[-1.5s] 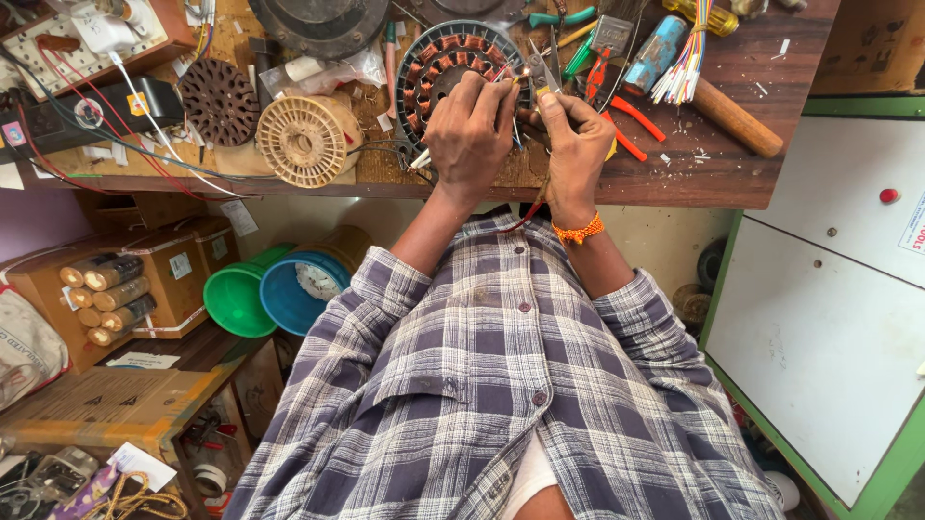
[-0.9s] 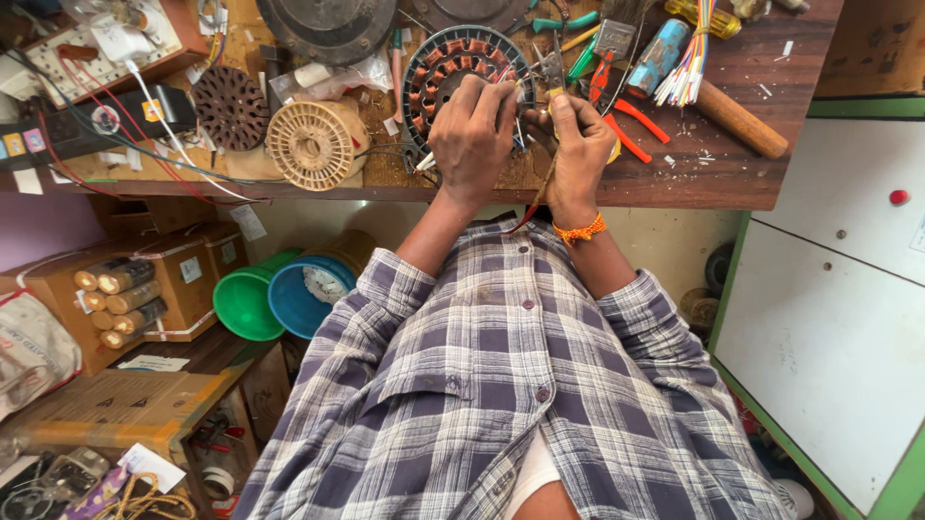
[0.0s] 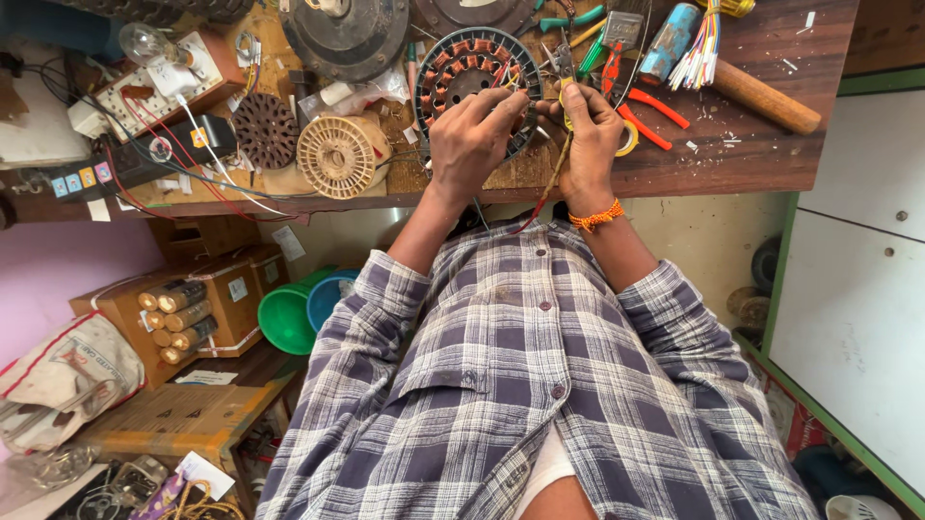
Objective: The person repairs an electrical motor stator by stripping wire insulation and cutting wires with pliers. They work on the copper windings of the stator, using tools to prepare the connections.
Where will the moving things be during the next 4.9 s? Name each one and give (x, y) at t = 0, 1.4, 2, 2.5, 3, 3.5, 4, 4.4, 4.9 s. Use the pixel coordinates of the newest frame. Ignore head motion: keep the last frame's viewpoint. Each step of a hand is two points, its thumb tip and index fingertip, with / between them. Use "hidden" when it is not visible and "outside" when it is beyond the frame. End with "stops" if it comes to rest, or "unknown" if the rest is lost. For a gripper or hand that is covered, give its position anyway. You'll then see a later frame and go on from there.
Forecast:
yellow-taped wired heating tool: (568, 87) (564, 117) stops
left hand: (517, 114)/(523, 95) (534, 100)/(520, 110) stops
right hand: (572, 86)/(559, 87) (568, 117)/(559, 119) stops

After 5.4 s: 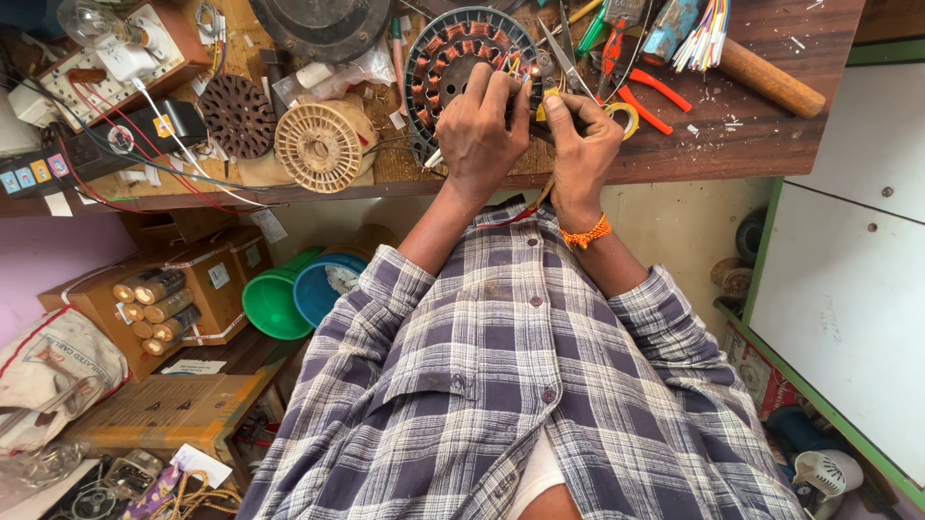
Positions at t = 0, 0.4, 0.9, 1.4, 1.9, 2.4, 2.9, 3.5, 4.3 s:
motor stator with copper windings: (471, 77) (473, 76) (475, 75) (475, 72) (465, 82) (460, 86) (462, 88) stops
yellow-taped wired heating tool: (551, 97) (553, 98) (603, 86) (568, 84) (552, 91) stops
left hand: (529, 83)/(510, 93) (530, 83)/(512, 94) (531, 83)/(516, 87) (530, 83)/(514, 80) (506, 53)/(501, 45) (507, 50)/(501, 42) (511, 49)/(502, 44) (506, 47)/(498, 38) (495, 49)/(482, 46)
right hand: (552, 99)/(548, 98) (555, 99)/(548, 99) (608, 75)/(595, 78) (545, 54)/(546, 51) (550, 33)/(550, 12) (530, 37)/(529, 25) (572, 7)/outside outside (562, 4)/(554, 26)

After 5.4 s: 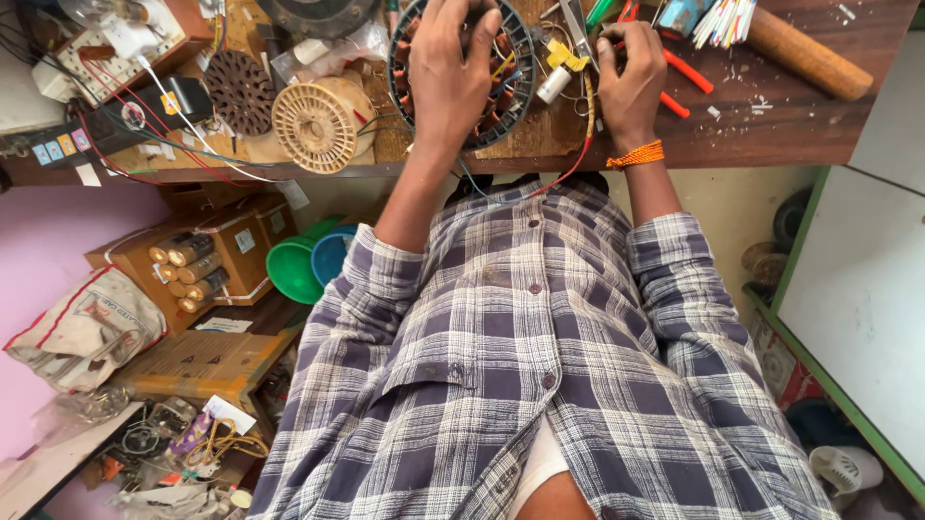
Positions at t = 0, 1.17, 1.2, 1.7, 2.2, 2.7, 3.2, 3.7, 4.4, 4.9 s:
yellow-taped wired heating tool: (564, 56) outside outside (532, 32) (519, 35) (519, 36) (518, 33) (525, 36) stops
left hand: (496, 8)/outside (489, 36)/(476, 31) (490, 37)/(475, 31) (482, 46)/(470, 40) (478, 53)/(468, 48) stops
right hand: (599, 26)/(605, 24) (585, 5)/outside (578, 7)/outside (541, 38)/(529, 28) (530, 44)/(517, 31) (530, 42)/(517, 32) (527, 41)/(515, 31) (534, 42)/(523, 32) stops

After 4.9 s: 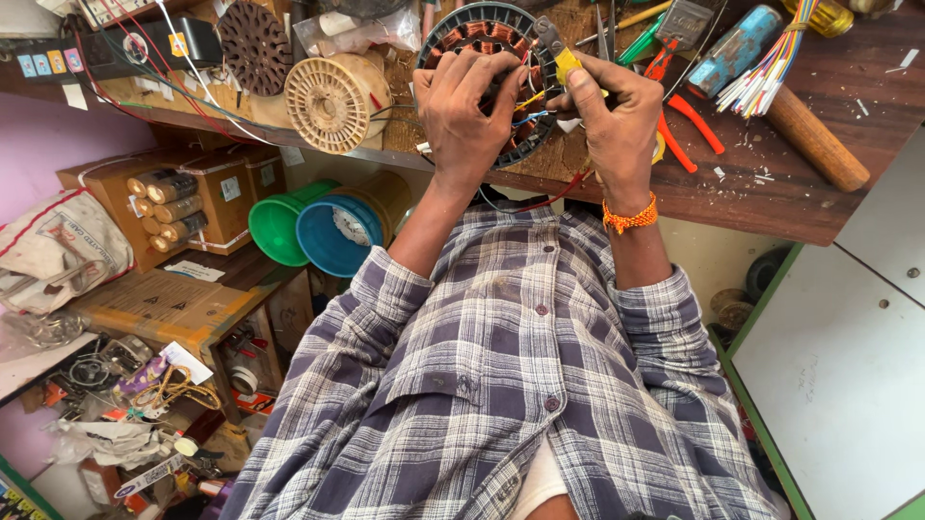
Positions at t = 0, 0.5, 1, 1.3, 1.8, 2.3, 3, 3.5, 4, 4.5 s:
yellow-taped wired heating tool: (567, 64) (564, 64) (568, 64) (568, 66) (565, 68) (564, 70) (568, 69) (627, 58) (586, 91) (586, 91)
left hand: (523, 69)/(513, 65) (523, 72)/(514, 68) (526, 71)/(516, 67) (527, 73)/(516, 68) (525, 74)/(514, 70) (525, 76)/(513, 71) (528, 73)/(517, 69) (520, 75)/(499, 59) (251, 253)/(276, 245) (203, 289)/(229, 260)
right hand: (574, 72)/(565, 56) (573, 72)/(564, 58) (575, 72)/(566, 58) (574, 74)/(565, 58) (571, 77)/(563, 61) (571, 78)/(562, 62) (574, 77)/(567, 61) (632, 60)/(620, 51) (695, 79)/(683, 63) (691, 228)/(685, 214)

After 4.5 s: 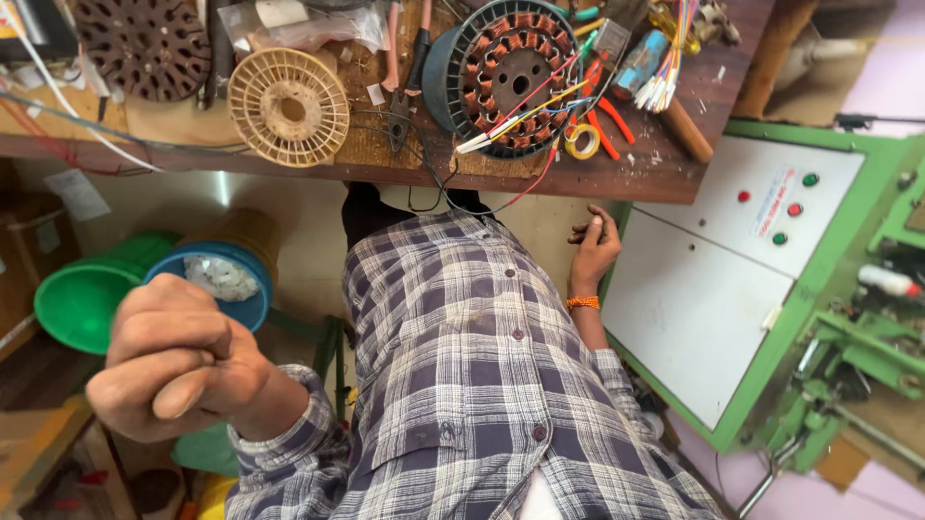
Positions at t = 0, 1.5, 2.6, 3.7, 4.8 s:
motor stator with copper windings: (516, 82) (516, 82) (516, 82) (516, 82) (402, 110)
pliers with pink and black handles: (402, 92) (366, 42) outside (635, 18) (594, 173)
left hand: (188, 396)/(182, 345) (401, 53)/outside outside (469, 131)/(470, 107) (445, 99)/(423, 83)
right hand: (597, 212)/(588, 201) (640, 145)/(630, 135) (727, 178)/(739, 130) (654, 49)/(653, 22) (602, 157)/(591, 157)

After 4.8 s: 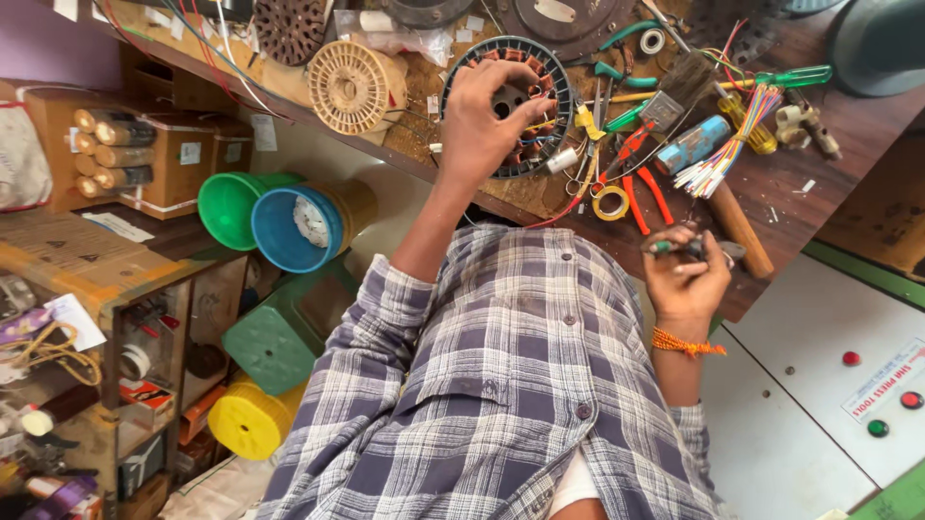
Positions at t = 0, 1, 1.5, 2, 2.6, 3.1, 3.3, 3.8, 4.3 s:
motor stator with copper windings: (506, 107) (522, 105) (534, 108) (538, 112) (537, 112) (533, 109) (526, 102) (531, 104) (537, 101)
pliers with pink and black handles: (701, 250) (728, 216) (642, 130) (643, 130) (643, 122) (667, 112) (684, 127) (687, 134) (643, 132)
left hand: (545, 106)/(529, 85) (562, 108)/(553, 100) (594, 94)/(585, 89) (601, 94)/(592, 80) (602, 91)/(592, 76) (612, 96)/(583, 25) (570, 91)/(550, 79) (584, 95)/(574, 86) (593, 102)/(578, 93)
right hand: (712, 232)/(698, 228) (686, 242)/(697, 209) (622, 185)/(625, 182) (627, 185)/(631, 173) (626, 179)/(636, 155) (642, 170)/(653, 158) (665, 183)/(659, 154) (661, 197)/(662, 158) (625, 192)/(623, 176)

